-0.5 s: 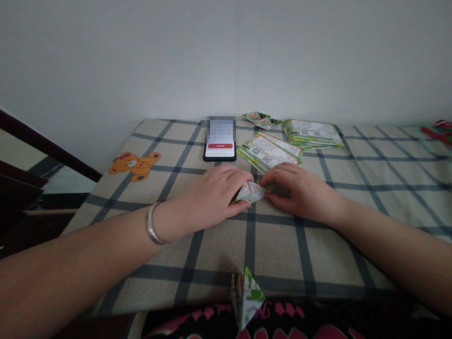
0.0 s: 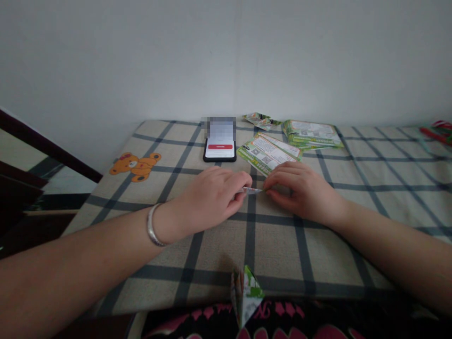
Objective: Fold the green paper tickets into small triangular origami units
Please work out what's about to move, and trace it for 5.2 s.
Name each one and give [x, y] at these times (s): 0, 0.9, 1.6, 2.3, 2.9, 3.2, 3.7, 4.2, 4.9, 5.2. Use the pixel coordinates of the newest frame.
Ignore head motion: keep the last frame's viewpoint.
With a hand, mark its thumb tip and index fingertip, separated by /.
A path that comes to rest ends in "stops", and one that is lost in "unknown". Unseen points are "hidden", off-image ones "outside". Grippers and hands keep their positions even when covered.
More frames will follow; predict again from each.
left hand: [241, 193]/[244, 190] [250, 193]/[250, 190] [249, 194]/[247, 193] [250, 196]/[243, 195] [248, 196]/[240, 197] [250, 197]/[241, 198] [248, 193]/[241, 194] [253, 195]/[245, 195] [251, 193]/[249, 194] [249, 192]/[248, 195]
right hand: [270, 193]/[266, 192] [268, 190]/[268, 189] [266, 192]/[263, 189] [264, 191]/[262, 190] [265, 191]/[264, 190] [266, 192]/[258, 191] [264, 188]/[269, 181] [263, 195]/[261, 196] [270, 196]/[270, 197] [271, 196]/[269, 197]

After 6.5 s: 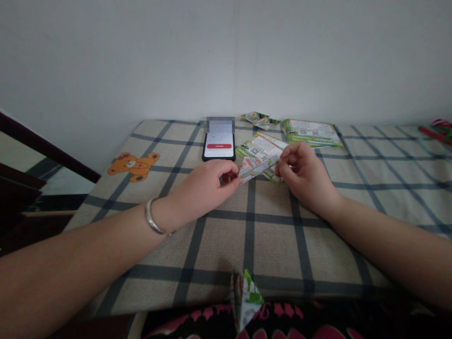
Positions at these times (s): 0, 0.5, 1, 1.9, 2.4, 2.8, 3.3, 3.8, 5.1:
folded green and white paper ticket: [257, 167] [251, 168] [246, 175] [252, 178] [251, 182] [251, 184] [251, 181] [247, 184] [253, 188]
left hand: [240, 181]/[239, 181] [244, 185]/[246, 184] [243, 184]/[252, 183] [243, 186]/[256, 176] [248, 186]/[250, 183] [249, 189]/[245, 186] [246, 185]/[246, 188] [249, 187]/[246, 185] [252, 194]/[242, 196]
right hand: [278, 166]/[281, 159] [266, 183]/[259, 179] [255, 198]/[251, 183] [268, 184]/[265, 183] [265, 184]/[261, 184] [266, 184]/[264, 186] [267, 185]/[270, 188] [265, 186]/[259, 183] [261, 189]/[263, 189]

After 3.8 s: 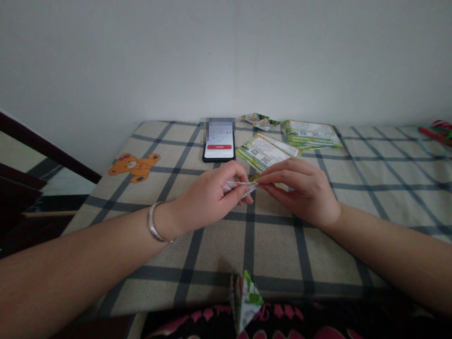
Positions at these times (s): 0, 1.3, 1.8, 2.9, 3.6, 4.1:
left hand: [249, 189]/[246, 187] [252, 196]/[241, 198] [252, 196]/[241, 198] [249, 192]/[247, 186] [250, 189]/[247, 196] [247, 185]/[251, 189]
right hand: [265, 188]/[259, 185] [261, 190]/[263, 191] [260, 193]/[258, 191] [260, 189]/[259, 187] [263, 193]/[266, 195] [260, 187]/[259, 189]

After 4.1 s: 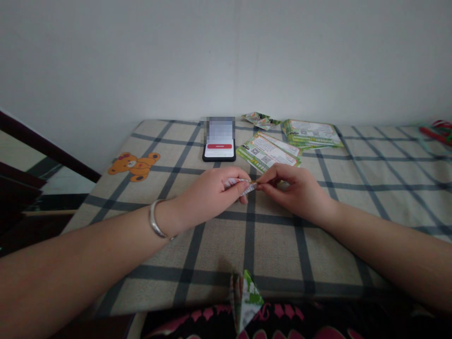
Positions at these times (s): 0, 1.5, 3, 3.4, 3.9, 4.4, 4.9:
folded green and white paper ticket: [247, 186] [244, 190] [243, 184] [245, 181] [253, 172] [246, 178] [246, 182]
left hand: [248, 184]/[251, 188] [252, 190]/[249, 194] [250, 189]/[249, 186] [247, 187]/[247, 177] [242, 185]/[248, 161] [245, 188]/[246, 185] [241, 186]/[248, 182]
right hand: [260, 187]/[260, 188] [260, 194]/[259, 194] [260, 188]/[260, 190] [264, 180]/[266, 182] [272, 167]/[274, 170] [262, 183]/[259, 180] [256, 201]/[254, 191]

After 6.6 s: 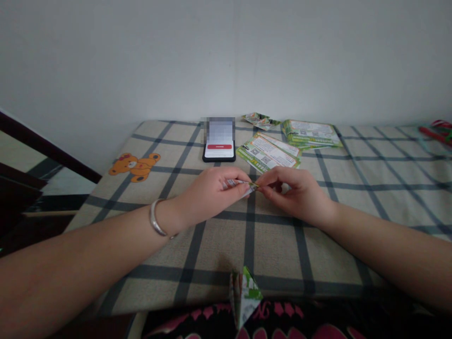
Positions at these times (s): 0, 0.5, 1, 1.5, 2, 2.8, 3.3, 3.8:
folded green and white paper ticket: [246, 186] [238, 196] [238, 196] [238, 195] [250, 193] [248, 191] [247, 189] [247, 186]

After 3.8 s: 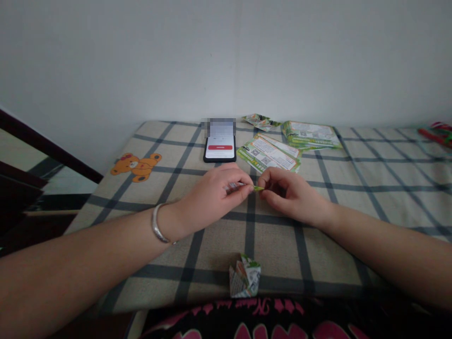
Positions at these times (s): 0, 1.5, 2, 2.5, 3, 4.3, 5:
folded green and white paper ticket: [247, 187] [254, 180] [253, 180] [254, 177] [252, 182] [248, 189] [248, 190]
left hand: [250, 188]/[252, 192] [249, 180]/[251, 170] [254, 198]/[253, 172] [252, 194]/[250, 169] [248, 190]/[250, 170] [241, 189]/[245, 183] [240, 188]/[243, 183]
right hand: [261, 197]/[261, 194] [261, 181]/[261, 168] [255, 194]/[256, 174] [258, 190]/[255, 171] [260, 186]/[254, 170] [264, 190]/[248, 181] [263, 191]/[247, 188]

